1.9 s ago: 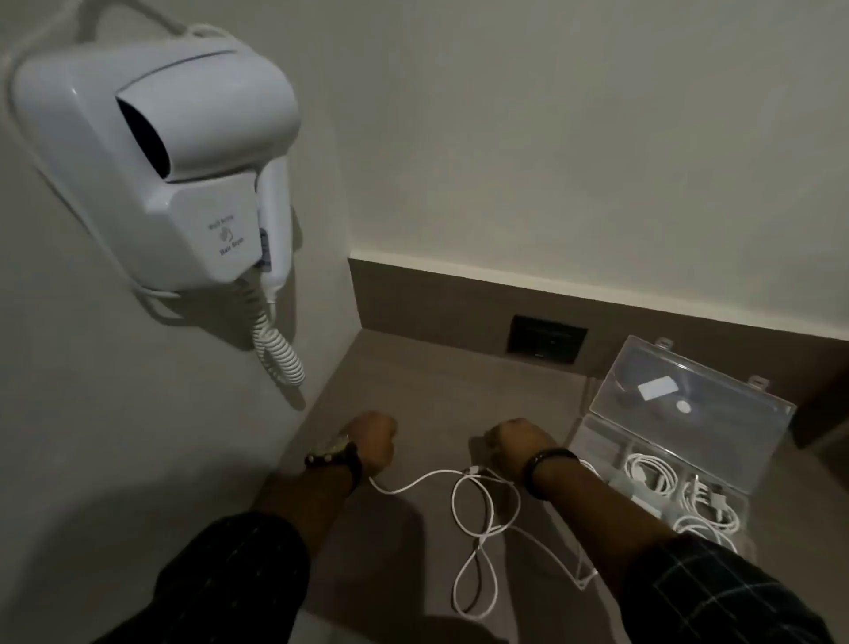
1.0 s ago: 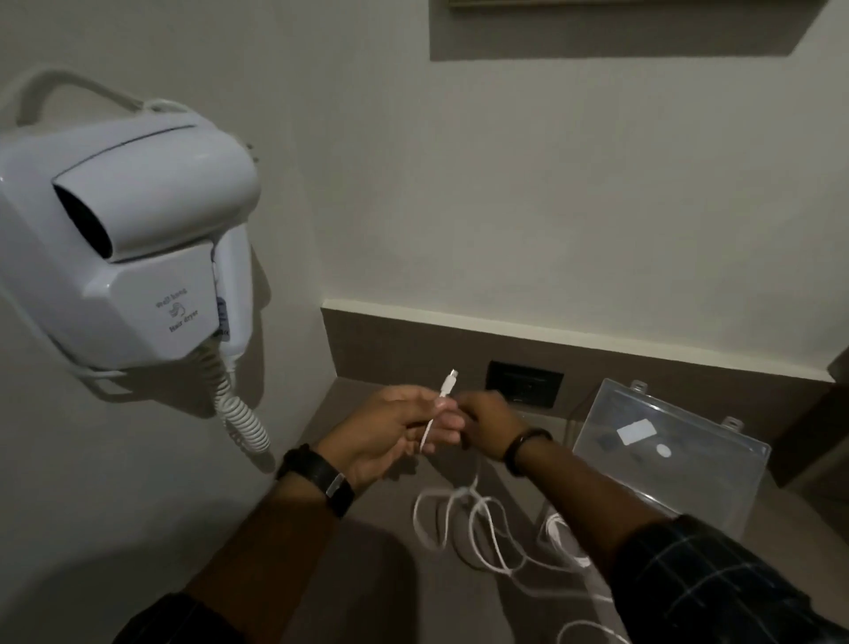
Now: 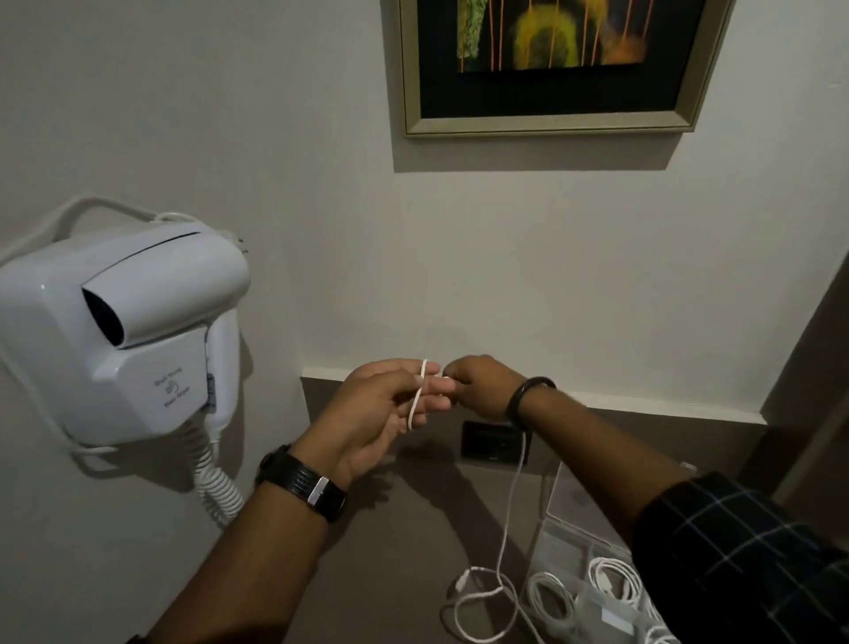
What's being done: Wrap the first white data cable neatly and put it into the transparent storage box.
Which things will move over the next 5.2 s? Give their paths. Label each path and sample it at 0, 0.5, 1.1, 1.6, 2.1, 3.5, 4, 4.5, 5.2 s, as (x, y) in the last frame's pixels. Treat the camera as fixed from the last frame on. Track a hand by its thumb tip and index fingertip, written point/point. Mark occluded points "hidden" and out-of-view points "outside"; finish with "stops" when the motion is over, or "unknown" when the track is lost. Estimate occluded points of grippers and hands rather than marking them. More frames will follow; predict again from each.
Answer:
white data cable: (515, 485) (421, 422) (383, 463) (463, 340) (441, 369) (405, 351) (450, 345) (446, 322) (475, 343)
left hand: (420, 378)/(439, 372) (348, 273)/(363, 269) (432, 328)/(449, 334) (434, 382)/(448, 391) (455, 339)/(475, 352) (404, 336)/(422, 345) (449, 320)/(476, 336) (431, 286)/(465, 309) (463, 295)/(496, 328)
right hand: (441, 384)/(448, 402) (451, 473)/(465, 491) (430, 392)/(420, 416) (464, 334)/(483, 358) (440, 403)/(440, 407) (437, 327)/(461, 343) (461, 372)/(458, 389) (427, 357)/(444, 388) (495, 299)/(527, 324)

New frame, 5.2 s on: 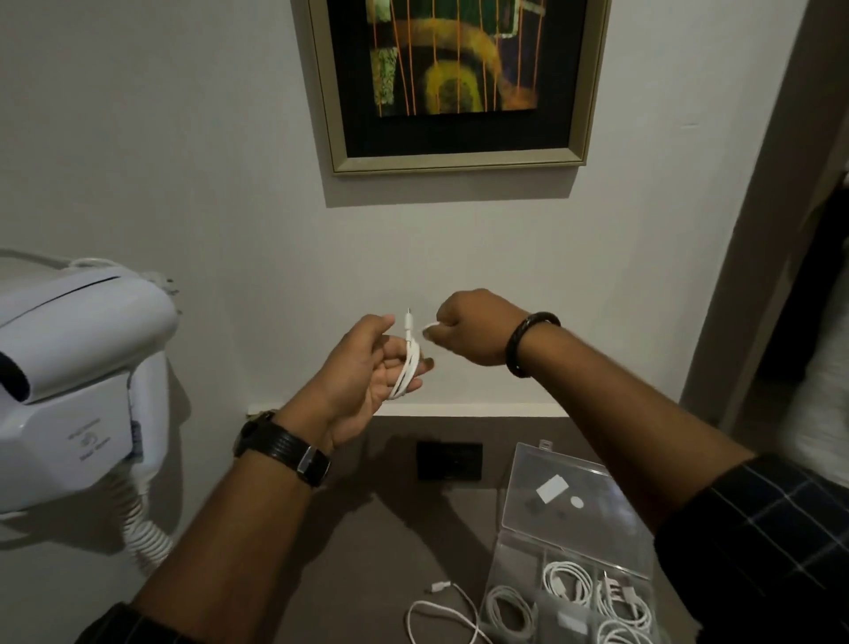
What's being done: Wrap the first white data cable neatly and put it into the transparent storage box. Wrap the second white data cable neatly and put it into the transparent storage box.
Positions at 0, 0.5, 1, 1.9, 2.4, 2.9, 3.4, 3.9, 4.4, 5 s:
white data cable: (407, 365) (410, 368) (432, 401) (500, 495) (523, 539) (520, 552) (520, 557) stops
white data cable: (444, 617) (444, 617) (444, 617) (444, 617) (444, 617) (444, 617) (444, 617) (444, 617) (444, 617) outside
left hand: (391, 321)/(426, 350) (417, 327)/(426, 334) (443, 356)/(429, 383) (504, 460)/(496, 483) (521, 510)/(517, 514) (517, 535)/(511, 543) (511, 541)/(508, 545) (518, 560)/(502, 552) (488, 533)/(490, 545) outside
right hand: (424, 322)/(454, 344) (389, 424)/(397, 451) (450, 382)/(427, 387) (512, 485)/(502, 465) (533, 531)/(526, 526) (537, 537)/(531, 540) (529, 536)/(533, 547) (531, 559)/(528, 552) (545, 553)/(540, 549) outside

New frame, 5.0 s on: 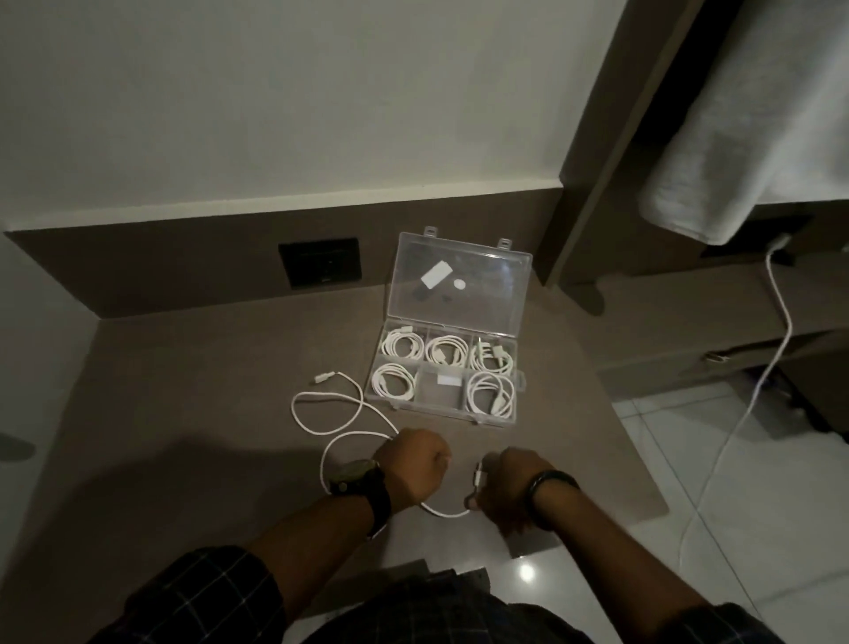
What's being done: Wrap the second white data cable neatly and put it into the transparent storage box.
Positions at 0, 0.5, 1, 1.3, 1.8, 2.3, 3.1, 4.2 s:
white data cable: (352, 436) (350, 441) (380, 405) (373, 286) (243, 219) (186, 156) (212, 140) (258, 151)
left hand: (446, 455)/(444, 461) (451, 448)/(446, 467) (351, 235)/(375, 243) (248, 248)/(273, 259) (218, 167)/(257, 182) (165, 135)/(200, 146) (182, 102)/(221, 113) (227, 96)/(269, 114)
right hand: (462, 501)/(483, 491) (451, 477)/(459, 486) (370, 338)/(361, 368) (283, 211)/(319, 233) (268, 222)/(283, 237) (185, 157)/(245, 208) (197, 167)/(234, 212) (256, 255)/(272, 267)

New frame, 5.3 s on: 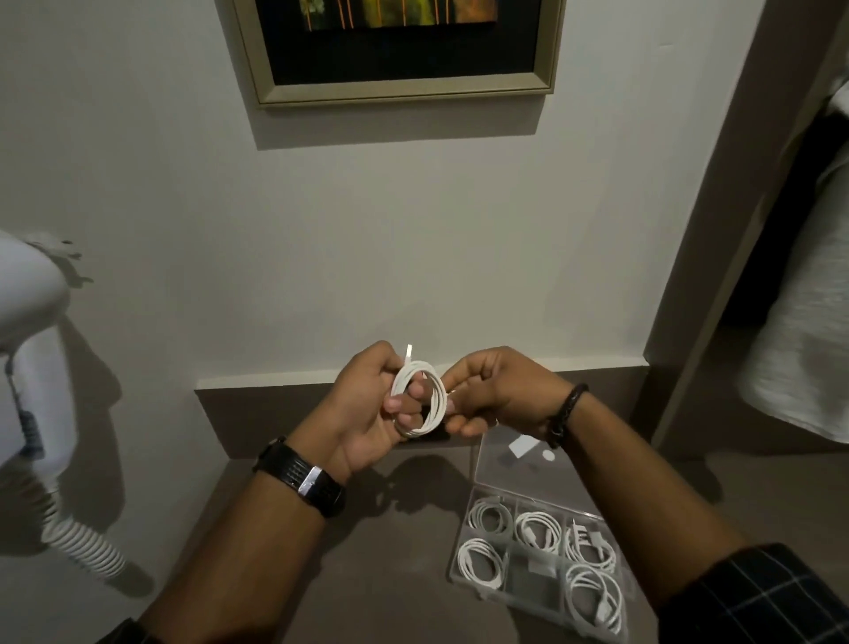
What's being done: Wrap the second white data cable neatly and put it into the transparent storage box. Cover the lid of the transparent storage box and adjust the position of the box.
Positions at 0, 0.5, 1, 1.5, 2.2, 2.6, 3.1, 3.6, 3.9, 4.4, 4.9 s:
white data cable: (419, 397) (462, 419) (481, 435) (540, 560) (539, 572) (539, 573) (537, 589) stops
transparent storage box: (547, 524) (547, 524) (547, 524) (547, 524) (547, 524) (547, 524) (547, 524) (547, 524) (540, 522) (542, 556) (535, 565)
left hand: (407, 366)/(418, 382) (447, 385)/(467, 401) (473, 401)/(484, 412) (537, 536)/(548, 541) (531, 552)/(530, 543) (510, 563)/(515, 567) (520, 549)/(517, 560) (486, 502)/(487, 509) (484, 449)/(487, 461) (488, 446)/(492, 466) (504, 608)/(506, 540)
right hand: (443, 407)/(432, 397) (489, 394)/(467, 396) (488, 443)/(494, 436) (547, 567)/(564, 548) (560, 576)/(551, 578) (554, 572)/(560, 574) (556, 606)/(549, 593) (564, 555)/(556, 565) (603, 473)/(627, 471) (642, 475)/(600, 488) outside/(565, 552)

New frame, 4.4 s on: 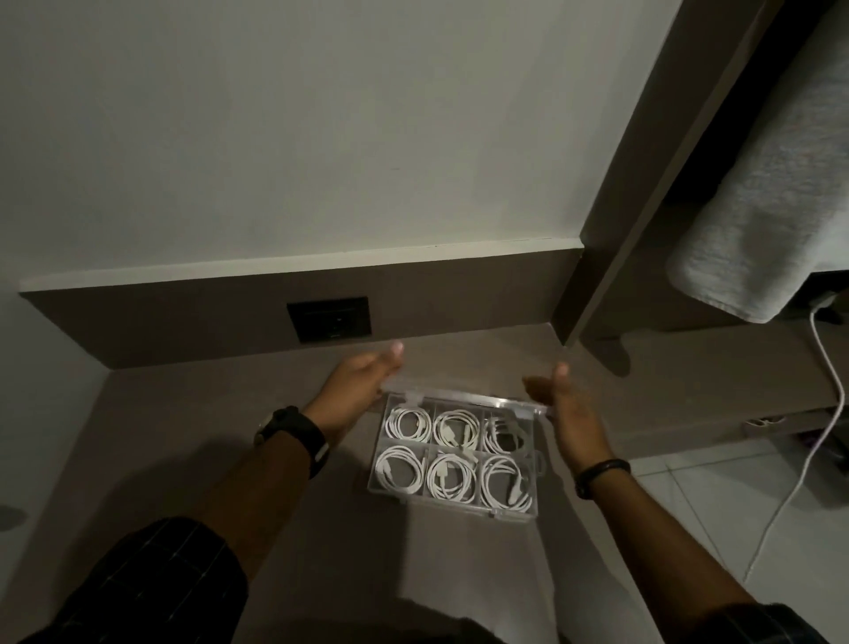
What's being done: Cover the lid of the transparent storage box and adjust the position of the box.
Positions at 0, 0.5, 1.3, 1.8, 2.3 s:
transparent storage box: (455, 449) (451, 452) (454, 443) (472, 381) (475, 356)
left hand: (400, 346)/(409, 363) (418, 495)/(424, 433) (442, 492)/(415, 442) (460, 419)/(434, 371) (463, 389)/(442, 339)
right hand: (561, 367)/(519, 379) (470, 519)/(481, 439) (469, 496)/(486, 428) (473, 423)/(495, 347) (478, 389)/(498, 322)

